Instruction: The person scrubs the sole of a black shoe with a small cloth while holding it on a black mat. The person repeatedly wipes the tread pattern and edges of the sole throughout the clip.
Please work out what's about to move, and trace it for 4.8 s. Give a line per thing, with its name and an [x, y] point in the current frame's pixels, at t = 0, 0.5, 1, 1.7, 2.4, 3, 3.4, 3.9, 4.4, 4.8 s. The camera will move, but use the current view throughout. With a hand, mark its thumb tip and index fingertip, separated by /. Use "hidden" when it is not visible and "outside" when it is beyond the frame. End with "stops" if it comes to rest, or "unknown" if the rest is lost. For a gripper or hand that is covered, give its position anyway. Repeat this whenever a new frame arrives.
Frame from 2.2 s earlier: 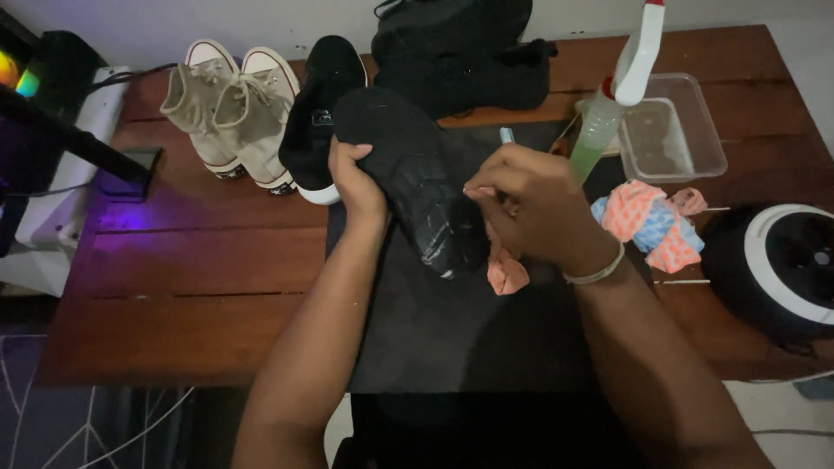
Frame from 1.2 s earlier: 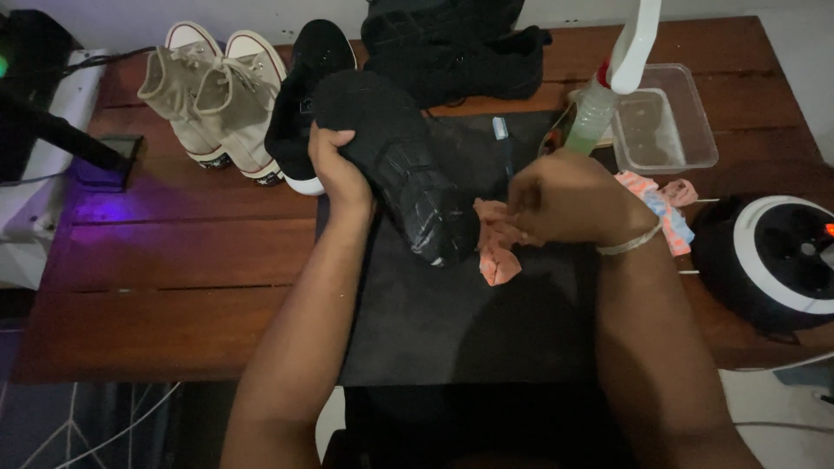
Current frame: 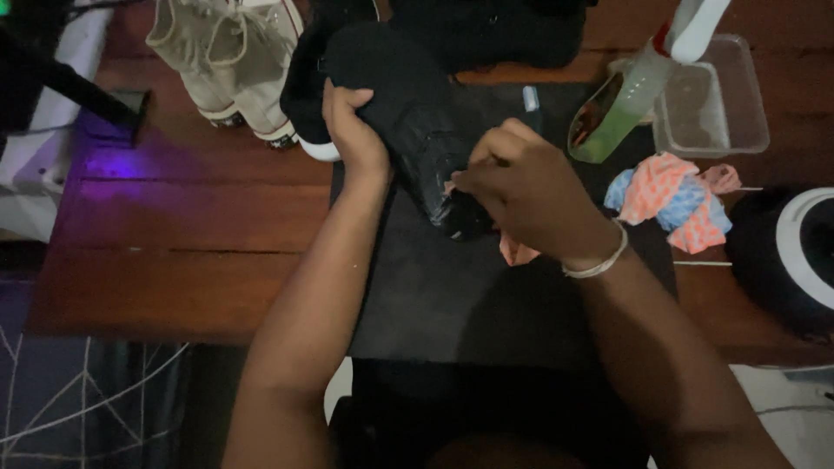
small pink cloth scrap: [451, 186] [415, 232] [436, 226] [479, 183] [486, 178] [482, 205] [471, 196] [481, 185] [519, 187] [500, 188]
left hand: [362, 99]/[361, 78] [359, 95]/[363, 77] [364, 96]/[361, 70] [365, 93]/[361, 67] [360, 101]/[364, 83] [365, 98]/[363, 85] [364, 98]/[362, 82] [361, 104]/[361, 64] [366, 100]/[361, 51] [362, 93]/[360, 59]
right hand: [458, 182]/[456, 190] [413, 233]/[420, 230] [438, 219]/[444, 216] [496, 169]/[506, 173] [491, 184]/[488, 186] [486, 213]/[490, 210] [472, 202]/[478, 200] [475, 197]/[487, 192] [498, 199]/[512, 201] [507, 219]/[506, 222]

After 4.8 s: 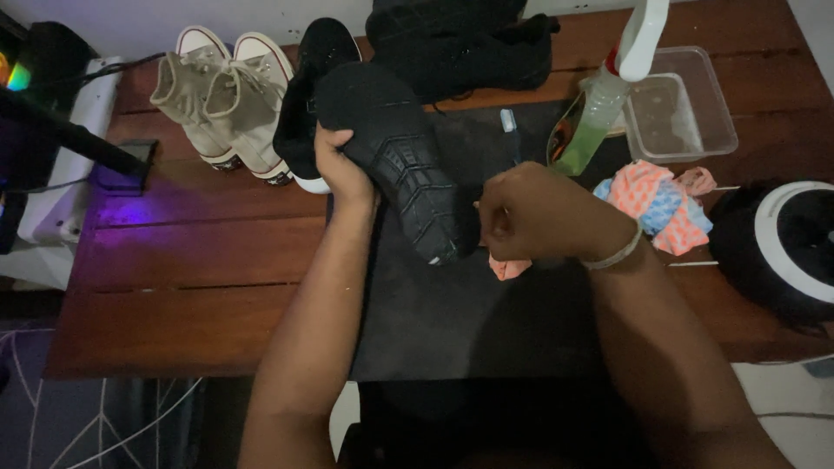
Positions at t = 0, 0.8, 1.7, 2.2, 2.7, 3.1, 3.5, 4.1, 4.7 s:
small pink cloth scrap: [480, 207] [439, 270] [441, 256] [450, 247] [485, 205] [461, 161] [425, 188] [422, 197] [419, 197]
right hand: [489, 236]/[488, 239] [429, 270]/[449, 271] [438, 258]/[455, 261] [454, 242]/[474, 245] [485, 197]/[490, 203] [463, 166]/[465, 155] [418, 206]/[417, 196] [428, 196]/[421, 211] [429, 191]/[421, 193]

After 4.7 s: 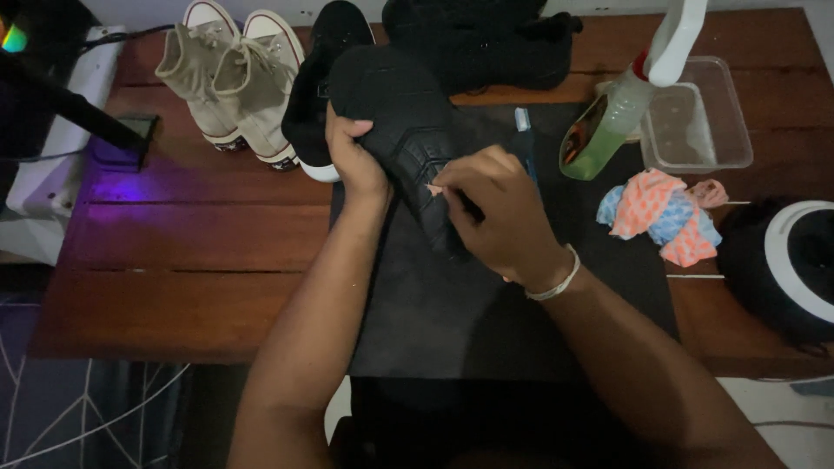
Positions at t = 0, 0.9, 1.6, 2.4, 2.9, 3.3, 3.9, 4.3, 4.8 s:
black shoe with treaded sole: [404, 141] [404, 146] [421, 133] [411, 139] [431, 146] [443, 145] [407, 173] [398, 181] [404, 186]
small pink cloth scrap: [435, 189] [444, 192] [454, 173] [442, 221] [490, 176] [498, 156] [492, 150] [486, 146] [433, 170]
left hand: [360, 124]/[354, 84] [359, 123]/[356, 87] [385, 128]/[379, 76] [371, 123]/[374, 82] [394, 107]/[373, 87] [403, 114]/[380, 74] [376, 119]/[398, 82] [379, 95]/[375, 80] [393, 96]/[388, 88]
right hand: [446, 183]/[438, 185] [447, 195]/[457, 177] [452, 168]/[453, 167] [438, 222]/[449, 224] [489, 175]/[493, 188] [506, 152]/[505, 159] [506, 167]/[503, 180] [497, 150]/[478, 132] [453, 176]/[435, 174]

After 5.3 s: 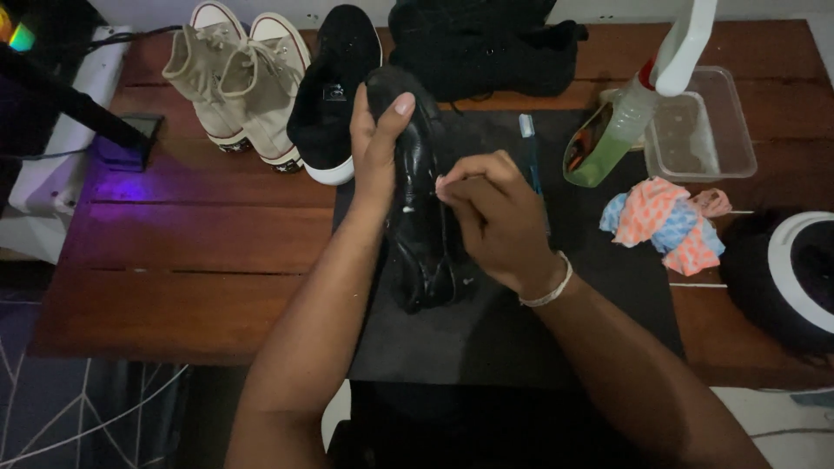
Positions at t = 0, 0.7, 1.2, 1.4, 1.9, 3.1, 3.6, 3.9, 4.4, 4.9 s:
black shoe with treaded sole: [417, 193] [422, 194] [437, 194] [432, 195] [432, 190] [426, 188] stops
small pink cloth scrap: [442, 186] [441, 213] [461, 184] [447, 217] [443, 228] [457, 261] [452, 275] [452, 255] [493, 259] [467, 224]
left hand: [407, 98]/[403, 92] [419, 103]/[412, 96] [432, 105]/[414, 95] [432, 104]/[416, 95] [440, 104]/[413, 104] [413, 96]/[403, 94] [409, 98]/[401, 94] stops
right hand: [446, 183]/[442, 191] [438, 210]/[441, 210] [458, 184]/[467, 193] [446, 210]/[459, 225] [443, 227]/[457, 236] [458, 266]/[473, 278] [461, 281]/[476, 292] [447, 264]/[452, 265] [490, 272]/[498, 278] [470, 231]/[473, 237]

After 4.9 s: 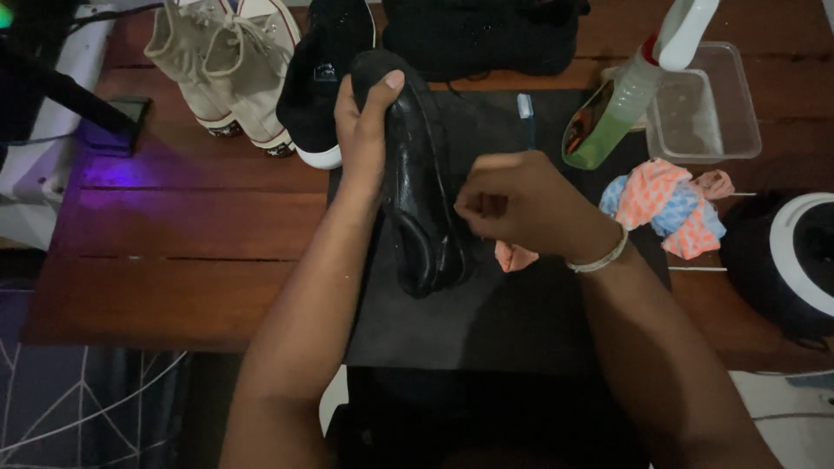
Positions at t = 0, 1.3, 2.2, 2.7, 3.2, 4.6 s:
black shoe with treaded sole: [420, 176] [427, 169] [433, 164] stops
small pink cloth scrap: [463, 208] [464, 219] [484, 220] [492, 188] [486, 198] hidden
left hand: [395, 79]/[390, 78] [409, 73]/[384, 97] [405, 73]/[388, 91] [396, 82]/[386, 96] [393, 84]/[389, 94] [397, 77]/[362, 108]
right hand: [465, 216]/[468, 222] [463, 219]/[467, 227] [485, 216]/[481, 229] [494, 199]/[486, 196] [485, 201]/[518, 225] [508, 181]/[501, 184]

